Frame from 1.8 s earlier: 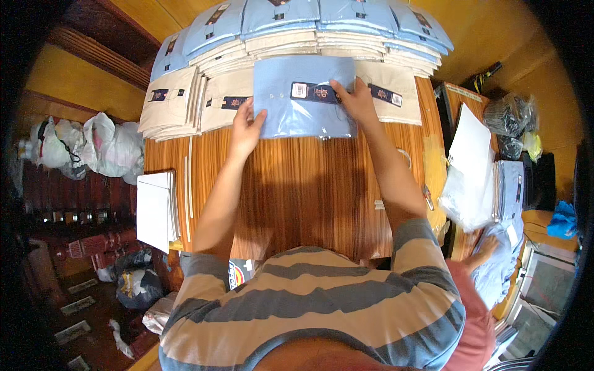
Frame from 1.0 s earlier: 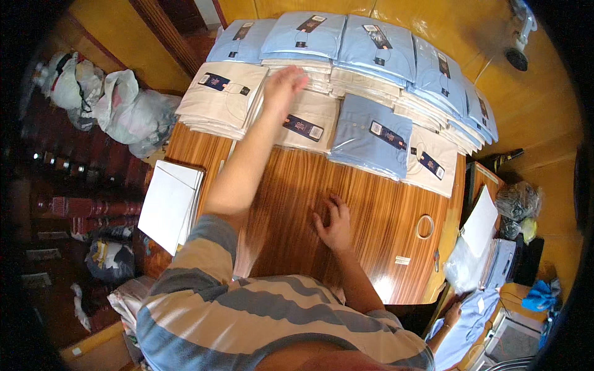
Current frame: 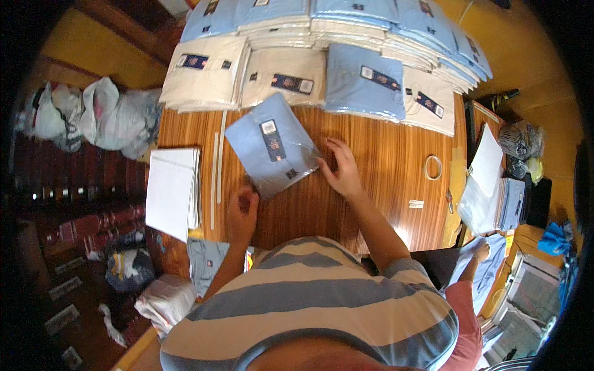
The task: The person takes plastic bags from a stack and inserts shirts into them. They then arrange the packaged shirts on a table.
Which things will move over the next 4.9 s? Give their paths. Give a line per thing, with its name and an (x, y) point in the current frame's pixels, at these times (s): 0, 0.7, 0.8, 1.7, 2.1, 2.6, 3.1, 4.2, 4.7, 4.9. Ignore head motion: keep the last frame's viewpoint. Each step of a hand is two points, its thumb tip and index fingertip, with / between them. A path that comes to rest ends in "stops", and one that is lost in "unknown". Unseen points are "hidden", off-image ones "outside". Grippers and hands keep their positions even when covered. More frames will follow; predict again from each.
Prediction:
bagged light blue shirt: (273, 145) (282, 178) (284, 177) (264, 184) (264, 184) (264, 184) (264, 184) (252, 184) (187, 145) (198, 151)
stack of white cardboard sheets: (173, 192) (179, 185) (184, 185) (190, 188) (190, 189) (171, 203) (208, 204) (199, 211) stops
left hand: (258, 197)/(250, 190) (172, 170)/(146, 168) (173, 177)/(152, 178) (167, 183)/(164, 191) (167, 183)/(164, 190) (156, 208)/(162, 202) (191, 214)/(179, 202) (185, 233)/(205, 238) (194, 232)/(209, 253) (207, 243)/(213, 259)
right hand: (322, 159)/(328, 142) (315, 186)/(334, 162) (312, 178)/(333, 158) (201, 188)/(207, 182) (195, 184)/(204, 181) (176, 210)/(183, 193) (220, 199)/(216, 175) (292, 155)/(305, 151) (231, 140)/(244, 136) (232, 140)/(242, 137)

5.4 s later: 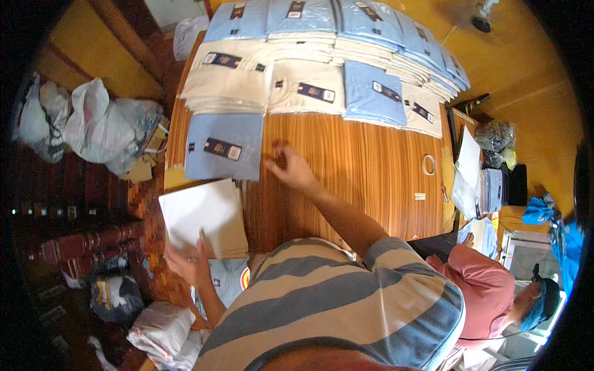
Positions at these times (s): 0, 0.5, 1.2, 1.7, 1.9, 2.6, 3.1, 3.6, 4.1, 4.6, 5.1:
bagged light blue shirt: (370, 20) (370, 20) (313, 142) (293, 164) (233, 145) (218, 146) (240, 134) (240, 134) (240, 134) hidden hidden
bagged light blue shirt: (420, 41) (420, 41) (420, 41) (420, 41) (420, 41) (420, 41) (415, 45) (376, 203) (291, 181) (208, 147) (222, 139)
left hand: (195, 241)/(167, 241) (192, 250)/(165, 256) (283, 169)/(300, 157) (267, 181)/(259, 169) (194, 165)/(186, 156) (189, 155)/(170, 147) (322, 167)/(322, 158) (340, 180)/(340, 184) (254, 176)/(250, 170) (191, 146)/(176, 140) (234, 162)/(198, 147)
right hand: (270, 163)/(279, 151) (384, 67)/(373, 70) (326, 243)/(312, 236) (335, 163)/(336, 164) (280, 154)/(285, 155) (401, 83)/(408, 77) (416, 69)/(413, 58) (410, 215)/(415, 200) (336, 187)/(339, 175) (282, 159)/(285, 145) (465, 99)/(460, 97)

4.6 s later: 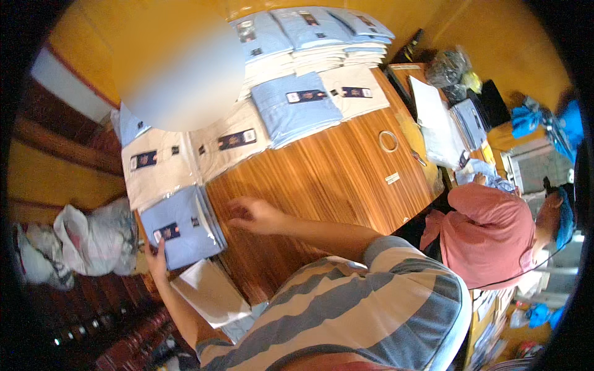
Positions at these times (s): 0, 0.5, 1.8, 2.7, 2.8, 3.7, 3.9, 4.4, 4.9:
bagged light blue shirt: (360, 23) (360, 23) (318, 234) (176, 233) (179, 232) (153, 248) (153, 248) hidden hidden
bagged light blue shirt: (182, 75) (182, 75) (182, 75) (182, 75) (182, 75) (211, 139) (188, 245) (178, 227) (184, 228)
left hand: (162, 239)/(150, 237) (192, 251)/(158, 254) (267, 243)/(280, 233) (157, 236)/(148, 239) (154, 233)/(147, 239) (176, 245)/(172, 219) (185, 273)/(195, 240) (153, 242)/(144, 236) (149, 241)/(154, 236)
right hand: (234, 222)/(232, 205) (394, 52)/(387, 52) (356, 209)/(352, 212) (201, 208)/(208, 207) (201, 173)/(204, 175) (177, 38)/(167, 52) (152, 164)/(147, 158) (191, 203)/(202, 198) (166, 247)/(153, 228)

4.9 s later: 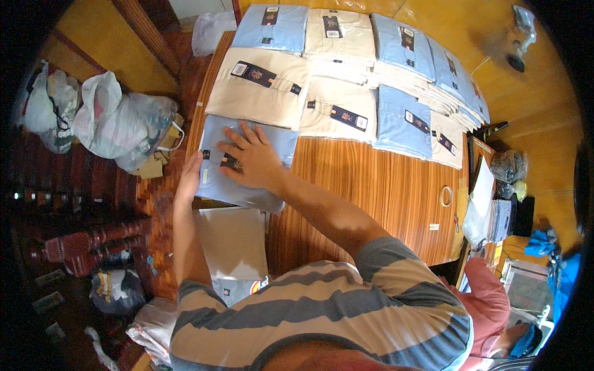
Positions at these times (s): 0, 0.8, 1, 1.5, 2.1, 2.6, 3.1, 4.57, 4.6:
bagged light blue shirt: (245, 162) (248, 164) (247, 165) (248, 166) (244, 163) (246, 160) (247, 161) (215, 247) (214, 248)
left hand: (199, 153)/(202, 151) (202, 156)/(204, 155) (202, 157)/(204, 155) (204, 158)/(205, 157) (201, 159)/(197, 145) (208, 164)/(203, 154) (209, 165)/(201, 150) (208, 254)/(182, 241) (211, 255)/(183, 243)
right hand: (224, 170)/(221, 144) (226, 173)/(223, 148) (226, 174)/(223, 148) (227, 174)/(224, 148) (228, 180)/(227, 147) (228, 187)/(226, 158) (230, 188)/(226, 159) (290, 248)/(292, 243) (297, 243)/(297, 239)

